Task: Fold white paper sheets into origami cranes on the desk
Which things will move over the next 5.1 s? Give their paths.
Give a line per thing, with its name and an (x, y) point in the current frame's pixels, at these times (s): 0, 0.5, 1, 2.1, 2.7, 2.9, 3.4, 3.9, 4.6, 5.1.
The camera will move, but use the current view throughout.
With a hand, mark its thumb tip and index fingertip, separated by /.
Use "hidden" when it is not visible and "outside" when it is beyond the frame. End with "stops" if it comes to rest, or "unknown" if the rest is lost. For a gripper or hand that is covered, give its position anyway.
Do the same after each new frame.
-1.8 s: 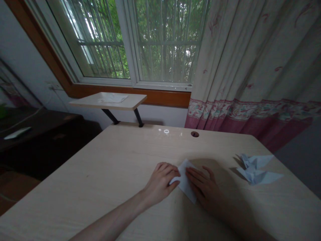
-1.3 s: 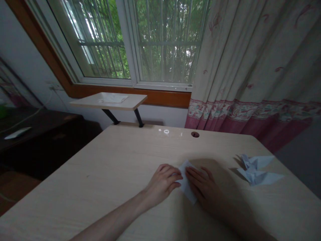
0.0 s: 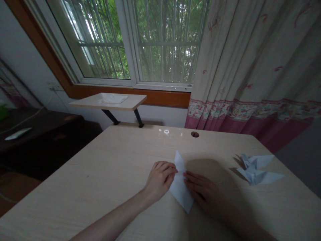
partly folded white paper: (181, 183) (182, 180) (183, 179) (185, 179) (186, 178) (187, 178) (186, 176) (185, 176) (184, 175) (183, 173)
left hand: (174, 173)/(179, 173) (176, 174)/(181, 171) (178, 176)/(182, 173) (185, 198)/(184, 164) (185, 198)/(185, 177) (184, 197)/(185, 170) (184, 198)/(184, 166) (183, 200)/(183, 166) (185, 199)/(182, 167) (183, 195)/(179, 162)
right hand: (191, 190)/(182, 182) (190, 196)/(184, 177) (189, 196)/(184, 172) (198, 183)/(188, 172) (203, 175)/(199, 163) (205, 175)/(202, 172) (208, 174)/(202, 173) (202, 175)/(198, 175) (198, 179)/(191, 172) (196, 179)/(188, 170)

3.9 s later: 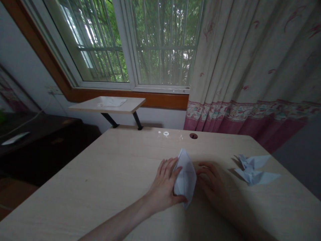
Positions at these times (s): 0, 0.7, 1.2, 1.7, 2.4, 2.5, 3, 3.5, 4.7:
left hand: (183, 202)/(182, 168) (184, 201)/(181, 169) (183, 198)/(178, 164) (175, 173)/(172, 165) (175, 172)/(177, 176) (176, 172)/(177, 176) (177, 174)/(180, 173) (178, 176)/(182, 173) (174, 180)/(178, 172)
right hand: (201, 177)/(197, 176) (197, 180)/(190, 173) (195, 181)/(187, 172) (194, 181)/(187, 172) (195, 183)/(188, 173) (195, 184)/(188, 173) (195, 183)/(187, 172) (195, 184)/(185, 176) (195, 185)/(188, 180)

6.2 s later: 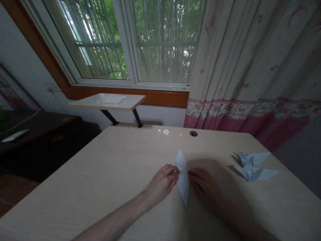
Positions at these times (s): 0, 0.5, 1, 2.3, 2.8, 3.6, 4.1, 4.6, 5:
left hand: (178, 178)/(182, 174) (179, 182)/(182, 175) (180, 189)/(182, 178) (185, 207)/(183, 174) (186, 208)/(184, 175) (183, 202)/(183, 176) (174, 176)/(179, 169) (175, 178)/(181, 174) (177, 180)/(181, 174)
right hand: (195, 180)/(187, 178) (194, 182)/(189, 183) (192, 190)/(193, 192) (195, 181)/(188, 177) (197, 183)/(188, 177) (195, 183)/(188, 178) (198, 180)/(191, 175) (198, 178)/(190, 175) (196, 179)/(189, 177)

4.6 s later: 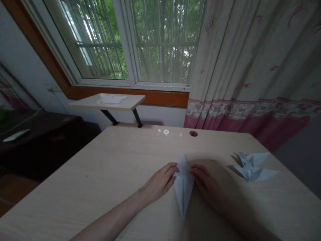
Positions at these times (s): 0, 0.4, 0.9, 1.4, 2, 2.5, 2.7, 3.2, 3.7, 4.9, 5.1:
partly folded white paper: (184, 183) (184, 183) (183, 184) (183, 184) (183, 179) stops
left hand: (175, 177)/(181, 174) (176, 180)/(181, 174) (178, 183)/(182, 181) (183, 198)/(188, 191) (181, 188)/(183, 185) (182, 193)/(182, 183) (179, 188)/(182, 182) (176, 184)/(180, 184) (175, 189)/(180, 191) (182, 185)/(179, 184) (182, 185)/(179, 183)
right hand: (197, 178)/(190, 175) (196, 179)/(189, 177) (196, 183)/(182, 173) (195, 183)/(183, 173) (195, 181)/(186, 175) (195, 182)/(186, 177) (195, 182)/(186, 177) (198, 185)/(186, 180) (192, 191)/(188, 190) (192, 181)/(187, 183) (191, 180)/(188, 182)

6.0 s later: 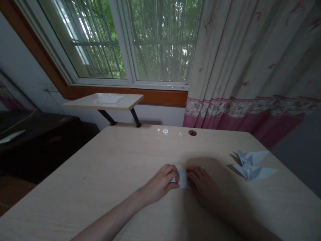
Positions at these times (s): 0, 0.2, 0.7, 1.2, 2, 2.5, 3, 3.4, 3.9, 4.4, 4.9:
partly folded white paper: (182, 179) (182, 178) (183, 179) (184, 180) (182, 179) (182, 183) (181, 185) (180, 185) (180, 185) (182, 181) (182, 180)
left hand: (180, 186)/(179, 184) (179, 185)/(179, 185) (179, 186)/(181, 184) (179, 188)/(185, 184) (172, 178)/(181, 178) (174, 179)/(181, 179) (178, 191)/(182, 180) (176, 185)/(182, 183) (174, 181)/(181, 185) (179, 189)/(181, 186) (176, 186)/(182, 185)
right hand: (195, 181)/(187, 181) (197, 182)/(186, 181) (200, 184)/(187, 181) (201, 183)/(185, 175) (191, 185)/(184, 180) (191, 184)/(184, 182) (193, 184)/(186, 184) (195, 185)/(184, 179) (193, 186)/(183, 179) (191, 186)/(184, 181) (191, 184)/(187, 184)

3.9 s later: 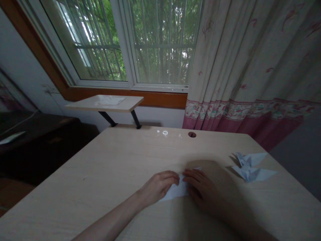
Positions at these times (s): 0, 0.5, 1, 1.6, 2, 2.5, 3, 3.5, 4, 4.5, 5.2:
left hand: (173, 182)/(180, 187) (179, 191)/(181, 187) (176, 188)/(181, 187) (178, 188)/(184, 188) (182, 186)/(184, 187) (179, 186)/(183, 187) (178, 188)/(182, 187) (179, 190)/(183, 187) (178, 185)/(182, 186) (178, 182)/(183, 182) (178, 186)/(181, 180)
right hand: (193, 188)/(183, 181) (190, 188)/(183, 183) (191, 186)/(186, 186) (192, 183)/(189, 183) (191, 182)/(188, 183) (199, 184)/(187, 182) (199, 186)/(186, 183) (196, 188)/(183, 185) (192, 187)/(183, 184) (196, 185)/(186, 184) (191, 185)/(185, 182)

